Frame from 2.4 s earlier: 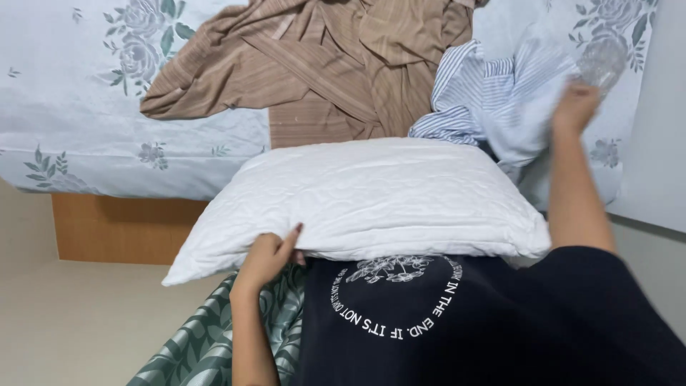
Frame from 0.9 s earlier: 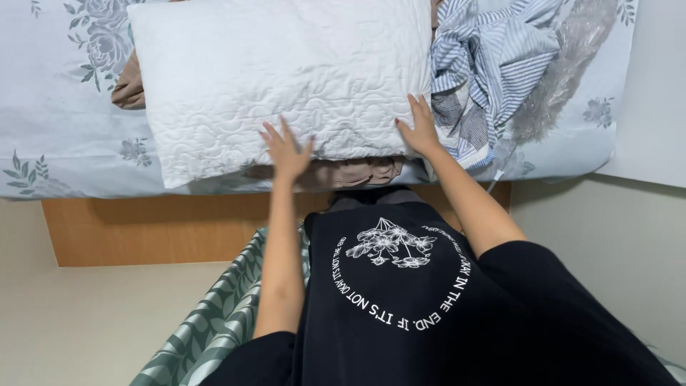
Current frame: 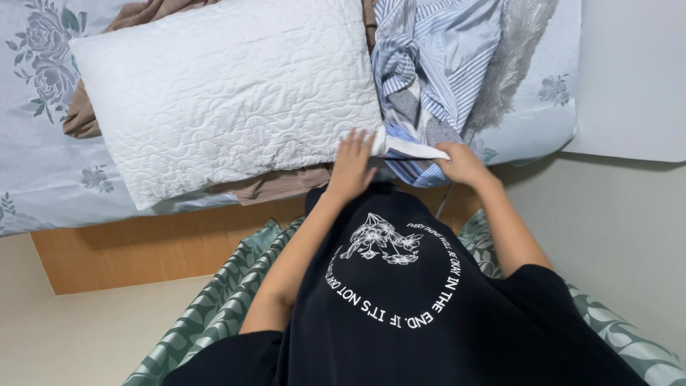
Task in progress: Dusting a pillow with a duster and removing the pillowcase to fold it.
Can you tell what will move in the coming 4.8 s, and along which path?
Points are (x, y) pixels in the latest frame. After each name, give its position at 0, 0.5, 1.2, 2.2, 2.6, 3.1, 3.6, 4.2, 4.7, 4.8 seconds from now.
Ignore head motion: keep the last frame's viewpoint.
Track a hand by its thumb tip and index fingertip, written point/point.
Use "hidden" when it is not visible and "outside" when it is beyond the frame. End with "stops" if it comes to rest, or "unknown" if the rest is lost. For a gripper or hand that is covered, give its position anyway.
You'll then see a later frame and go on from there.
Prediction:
blue striped pillowcase: (431, 86) (462, 146) (385, 131) (376, 126) (383, 129) (370, 131) (358, 132) (352, 164) (315, 115) (326, 107)
left hand: (373, 167)/(368, 130) (378, 136)/(387, 129) (310, 139)/(268, 107) (264, 130)/(255, 114) (295, 189)/(297, 171) (249, 171)/(256, 152) (189, 172)/(199, 145) (78, 201)/(21, 171) (17, 160)/outside (128, 129)/(115, 82)
right hand: (438, 158)/(432, 151) (530, 105)/(533, 79) (420, 104)/(431, 88) (414, 108)/(420, 92) (425, 89)/(420, 77) (443, 72)/(440, 69) (472, 63)/(464, 42) (565, 78)/(545, 62) (636, 19)/(614, 28) (508, 88)/(500, 72)

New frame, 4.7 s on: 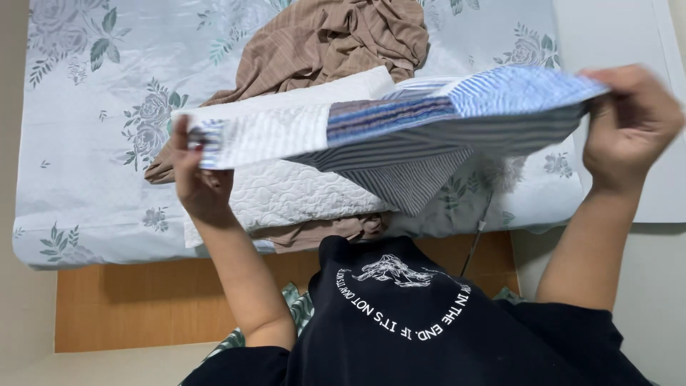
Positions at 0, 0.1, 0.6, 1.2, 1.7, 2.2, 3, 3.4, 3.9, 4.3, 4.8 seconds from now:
blue striped pillowcase: (397, 131) (391, 141) (376, 160) (380, 162) (379, 166) (376, 166) (384, 160) (371, 192) (388, 186) (382, 179) (376, 185)
left hand: (186, 155)/(167, 114) (244, 152)/(244, 120) (379, 192)/(378, 166) (331, 182)/(333, 180) (308, 193)/(311, 186) (342, 177)/(312, 162) (353, 173)/(355, 162) (351, 164)/(345, 156) (349, 194)/(341, 167) (315, 173)/(320, 168) (305, 175)/(315, 168)
right hand: (598, 84)/(585, 88) (521, 137)/(514, 126) (384, 167)/(380, 162) (383, 200)/(378, 168) (402, 209)/(400, 196) (410, 170)/(401, 177) (404, 128)/(401, 123) (384, 210)/(369, 200) (401, 186)/(386, 175) (422, 164)/(405, 156) (420, 171)/(404, 166)

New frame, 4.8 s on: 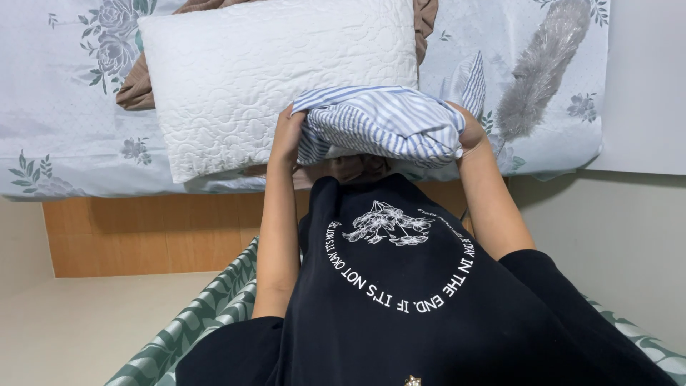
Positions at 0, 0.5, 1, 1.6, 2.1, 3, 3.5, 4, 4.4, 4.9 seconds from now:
blue striped pillowcase: (386, 123) (386, 124) (378, 124) (375, 130) (371, 130) (373, 128) (378, 123) (382, 118) (377, 118) (401, 111)
left hand: (305, 108)/(316, 100) (359, 126)/(366, 105) (349, 124)/(350, 126) (335, 107)/(334, 122) (340, 117)/(333, 126) (348, 121)/(346, 126) (362, 148)/(355, 128) (371, 143)/(362, 134) (346, 147)/(320, 104) (324, 125)/(330, 128)
right hand: (438, 108)/(420, 102) (410, 107)/(391, 102) (414, 94)/(383, 90) (406, 101)/(384, 100) (443, 83)/(371, 101) (388, 129)/(375, 114) (421, 94)/(404, 92) (393, 132)/(394, 82) (403, 123)/(403, 119) (470, 70)/(474, 57)

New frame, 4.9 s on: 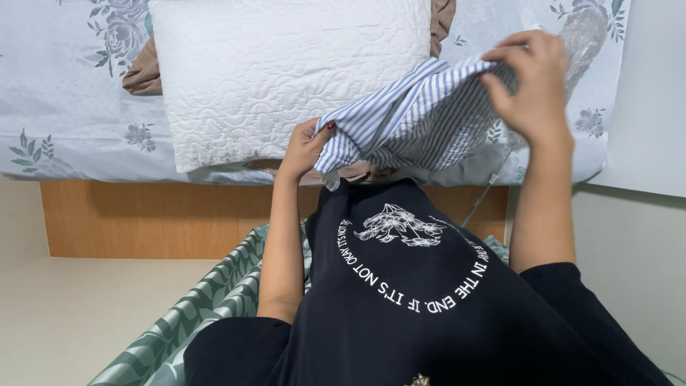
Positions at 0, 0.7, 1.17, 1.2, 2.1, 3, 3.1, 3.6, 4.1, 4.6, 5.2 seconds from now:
blue striped pillowcase: (413, 118) (402, 121) (416, 115) (416, 114) (393, 127) (378, 132) (379, 129) (375, 132) (386, 132) (393, 133) (371, 138)
left hand: (333, 126)/(339, 129) (312, 109)/(298, 98) (370, 136)/(357, 107) (370, 137)/(358, 106) (334, 120)/(336, 126) (300, 127)/(322, 124) (301, 126)/(324, 124) (305, 122)/(315, 117) (327, 120)/(342, 118) (333, 128)/(348, 131) (294, 129)/(326, 116)
right hand: (486, 82)/(491, 70) (397, 132)/(397, 127) (394, 138)/(390, 120) (394, 140)/(390, 121) (461, 121)/(442, 102) (367, 147)/(367, 119) (372, 142)/(375, 131) (389, 137)/(376, 125) (418, 154)/(405, 153) (380, 150)/(373, 136) (368, 113)/(370, 112)

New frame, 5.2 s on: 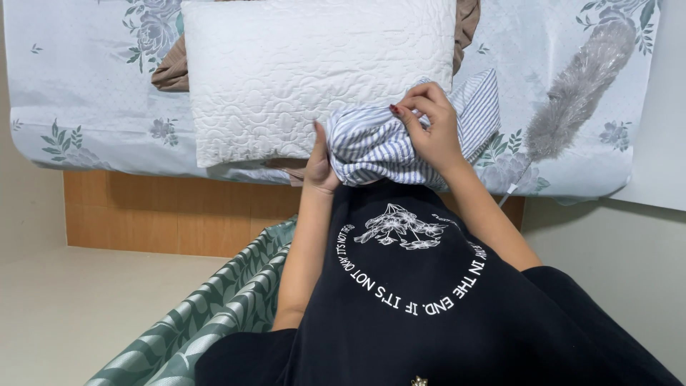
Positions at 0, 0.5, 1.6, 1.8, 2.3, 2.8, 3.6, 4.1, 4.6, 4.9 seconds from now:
blue striped pillowcase: (397, 139) (403, 132) (412, 133) (399, 150) (393, 151) (418, 7) (386, 22) (368, 35) (388, 39) outside
left hand: (320, 127)/(351, 116) (334, 127)/(340, 114) (345, 134)/(338, 119) (312, 148)/(302, 141) (291, 162)/(282, 143) outside (235, 52)/(256, 64) (291, 187)/(288, 196) (215, 69)/(221, 81) (160, 118)/(138, 112)
right hand: (395, 113)/(397, 113) (406, 154)/(396, 141) (367, 171)/(358, 156) (406, 102)/(408, 81) (476, 107)/(483, 95) (598, 14)/outside (548, 16)/outside (470, 176)/(452, 170) outside (669, 34)/outside

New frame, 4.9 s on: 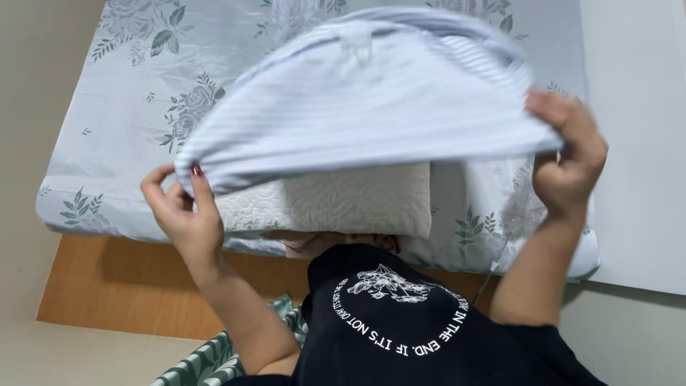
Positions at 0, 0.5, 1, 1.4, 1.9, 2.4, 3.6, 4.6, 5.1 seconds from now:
blue striped pillowcase: (370, 102) (371, 200) (363, 176) (367, 133) (354, 140) (355, 135) (346, 161) (392, 95) (365, 175)
left hand: (192, 172)/(175, 167) (241, 303)/(252, 298) (216, 262)/(219, 230) (251, 109)/(252, 121) (292, 164)/(277, 156) (273, 170)/(281, 183) (348, 220)/(349, 218) (297, 118)/(297, 115) (303, 221)/(299, 218)
right hand: (546, 129)/(534, 105) (539, 273)/(502, 258) (529, 218)/(514, 201) (469, 91)/(474, 90) (423, 167)/(433, 168) (442, 167)/(441, 174) (344, 125)/(354, 109) (463, 60)/(460, 58) (422, 216)/(422, 219)

